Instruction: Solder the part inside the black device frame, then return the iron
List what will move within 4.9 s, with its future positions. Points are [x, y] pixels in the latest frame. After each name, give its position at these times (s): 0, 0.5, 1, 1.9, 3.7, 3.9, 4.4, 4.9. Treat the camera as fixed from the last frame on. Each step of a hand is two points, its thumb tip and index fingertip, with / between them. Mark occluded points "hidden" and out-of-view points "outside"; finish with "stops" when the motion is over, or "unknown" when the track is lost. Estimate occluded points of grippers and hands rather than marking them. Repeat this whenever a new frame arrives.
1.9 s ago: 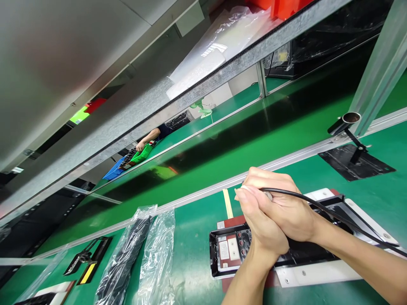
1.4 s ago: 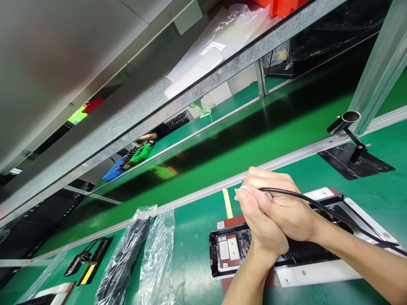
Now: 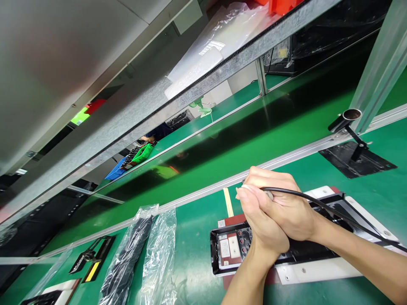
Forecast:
right hand: [249, 190]/[250, 207] [248, 191]/[248, 209] [249, 192]/[249, 209] [246, 193]/[248, 209] [246, 194]/[248, 211] [244, 194]/[247, 210] [248, 192]/[245, 210] [252, 194]/[241, 207]

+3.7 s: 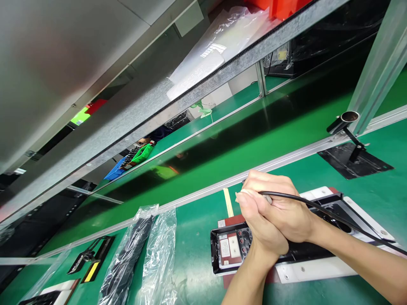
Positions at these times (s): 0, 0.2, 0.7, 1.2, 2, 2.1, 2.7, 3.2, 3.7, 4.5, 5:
soldering iron with yellow handle and black cord: [267, 200] [267, 200] [268, 198] [270, 201] [258, 219] [262, 217] [268, 215] [274, 213] [273, 214] [257, 221] [269, 215]
left hand: [243, 187]/[260, 206] [240, 188]/[264, 204] [243, 192]/[268, 205] [245, 191]/[268, 207] [246, 216]/[256, 225] [260, 234]/[263, 236] [271, 256]/[265, 233] stops
right hand: [247, 193]/[249, 210] [245, 194]/[247, 209] [248, 192]/[246, 210] [252, 194]/[242, 206] [246, 190]/[257, 213] [249, 189]/[267, 214] [266, 184]/[276, 209] [275, 178]/[283, 206] [275, 179]/[281, 206] [254, 190]/[266, 214] [271, 184]/[276, 208]

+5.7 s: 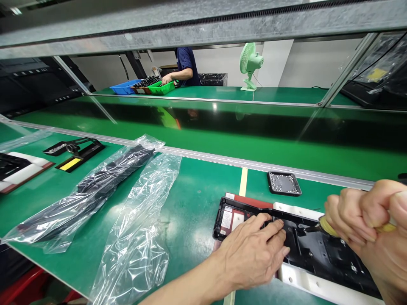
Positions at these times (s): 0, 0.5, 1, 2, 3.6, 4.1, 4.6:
soldering iron with yellow handle and black cord: [345, 225] [346, 225] [350, 226] [364, 226] hidden outside outside
left hand: [289, 254]/[287, 231] [289, 252]/[287, 231] [289, 253]/[287, 231] [287, 254]/[288, 232] [273, 243]/[282, 233] [276, 247]/[287, 235] [273, 249]/[288, 234]
right hand: [379, 195]/[374, 226] [380, 191]/[375, 227] [378, 189]/[380, 225] [388, 187]/[391, 227] unknown

